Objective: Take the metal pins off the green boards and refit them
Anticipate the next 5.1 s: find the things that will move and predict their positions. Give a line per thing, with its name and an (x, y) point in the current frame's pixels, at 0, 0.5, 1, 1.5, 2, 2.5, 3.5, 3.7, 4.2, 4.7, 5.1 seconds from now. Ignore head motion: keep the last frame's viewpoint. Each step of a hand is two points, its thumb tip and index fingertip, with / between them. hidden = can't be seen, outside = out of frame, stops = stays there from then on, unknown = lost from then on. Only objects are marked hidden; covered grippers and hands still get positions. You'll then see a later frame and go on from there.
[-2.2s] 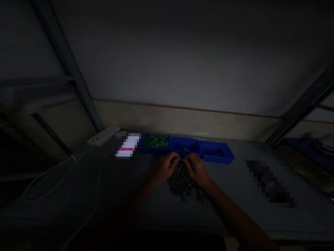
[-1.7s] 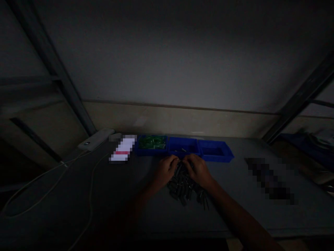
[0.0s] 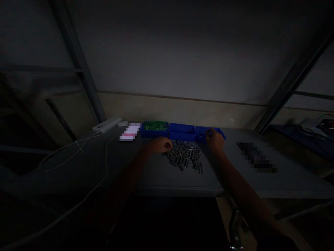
left hand: (169, 150)/(172, 150) (169, 151)/(171, 152) (172, 142)/(173, 145) (172, 140)/(174, 143) (175, 140)/(177, 144) (177, 140)/(177, 141) (178, 139)/(179, 140) (178, 138)/(177, 142) (178, 138)/(178, 140) (168, 147)/(170, 147) (169, 151)/(170, 153)
right hand: (208, 132)/(208, 132) (201, 133)/(201, 132) (201, 133)/(200, 133) (209, 131)/(209, 129) (182, 144)/(181, 142) (183, 143)/(182, 142) (184, 140)/(184, 143) (183, 142)/(183, 141) (184, 142)/(183, 141) (206, 130)/(205, 133) (209, 132)/(210, 132)

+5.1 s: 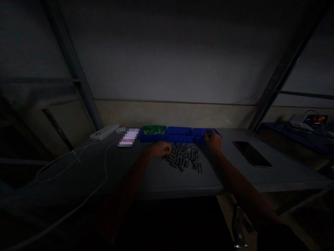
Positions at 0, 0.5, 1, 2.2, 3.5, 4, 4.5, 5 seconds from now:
small metal pin: hidden (174, 145) (178, 142) (180, 141) hidden hidden hidden hidden
left hand: (168, 153)/(169, 155) (171, 142)/(173, 145) (176, 142)/(176, 142) (177, 141)/(178, 140) (176, 152)/(178, 154) (176, 147)/(177, 149) (173, 140)/(173, 144) (177, 142)/(177, 143)
right hand: (206, 132)/(207, 132) (186, 140)/(186, 137) (181, 144)/(181, 146) (183, 141)/(182, 142) (210, 130)/(211, 130) (191, 135)/(192, 133) (180, 146)/(179, 145) (182, 142)/(184, 147)

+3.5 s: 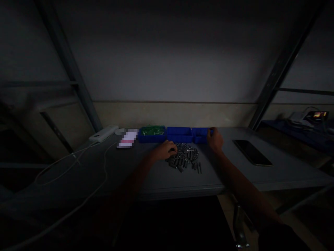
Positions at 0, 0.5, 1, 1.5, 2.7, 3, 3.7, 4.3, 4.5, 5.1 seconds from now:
left hand: (176, 153)/(177, 154) (175, 147)/(176, 149) (172, 140)/(172, 144) (176, 143)/(176, 143) (176, 140)/(175, 143) stops
right hand: (209, 129)/(211, 130) (190, 135)/(191, 133) (179, 147)/(178, 145) (181, 143)/(183, 147) (183, 142)/(182, 143) stops

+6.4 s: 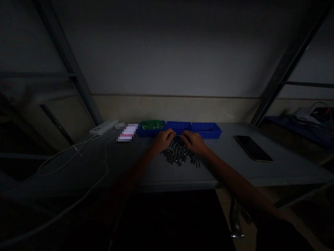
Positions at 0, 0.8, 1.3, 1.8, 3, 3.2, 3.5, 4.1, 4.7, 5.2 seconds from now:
left hand: (175, 134)/(174, 137) (176, 136)/(176, 135) (176, 134)/(175, 139) (176, 134)/(175, 139) (176, 141)/(176, 143) (174, 134)/(173, 138) (175, 133)/(174, 139) (177, 134)/(176, 138) (177, 135)/(177, 138) (175, 136)/(176, 137)
right hand: (181, 137)/(181, 139) (181, 136)/(182, 139) (181, 137)/(180, 138) (181, 136)/(180, 136) (195, 128)/(196, 126) (184, 135)/(184, 132) (182, 137)/(182, 137) stops

